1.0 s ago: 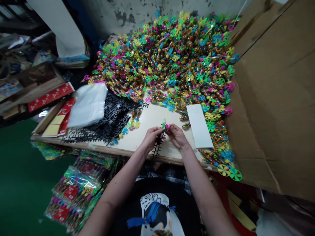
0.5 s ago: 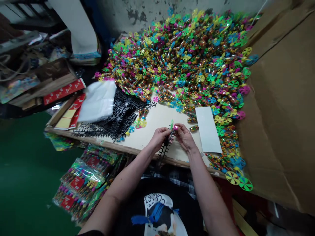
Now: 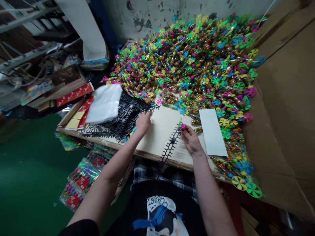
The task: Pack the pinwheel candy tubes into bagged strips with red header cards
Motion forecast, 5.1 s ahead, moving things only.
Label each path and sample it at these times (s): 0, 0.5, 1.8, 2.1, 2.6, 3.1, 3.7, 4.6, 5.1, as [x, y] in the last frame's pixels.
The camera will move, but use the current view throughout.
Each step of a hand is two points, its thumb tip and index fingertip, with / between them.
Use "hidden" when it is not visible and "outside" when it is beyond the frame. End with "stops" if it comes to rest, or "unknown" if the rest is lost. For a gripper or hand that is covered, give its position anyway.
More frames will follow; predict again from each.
blue-capped candy tube with yellow pinwheel: [152, 117] [156, 115] [173, 129] [175, 127] [177, 128] [176, 127] [177, 127] [179, 125] [179, 125]
yellow-capped candy tube with green pinwheel: [143, 119] [143, 119] [143, 119] [143, 119] [143, 119] [149, 115] [172, 132] [171, 125] [173, 128]
left hand: [148, 118]/[151, 116] [156, 118]/[158, 117] [174, 132]/[173, 130] [175, 132]/[174, 131] [168, 129]/[170, 125] [149, 118]/[151, 113] [174, 136]/[174, 130] [174, 132]/[170, 129] [176, 134]/[172, 131]

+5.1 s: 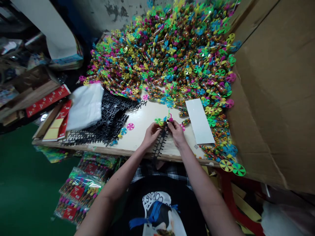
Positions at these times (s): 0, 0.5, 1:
left hand: [164, 129]/[161, 127] [165, 129]/[161, 127] [156, 128]/[153, 127]

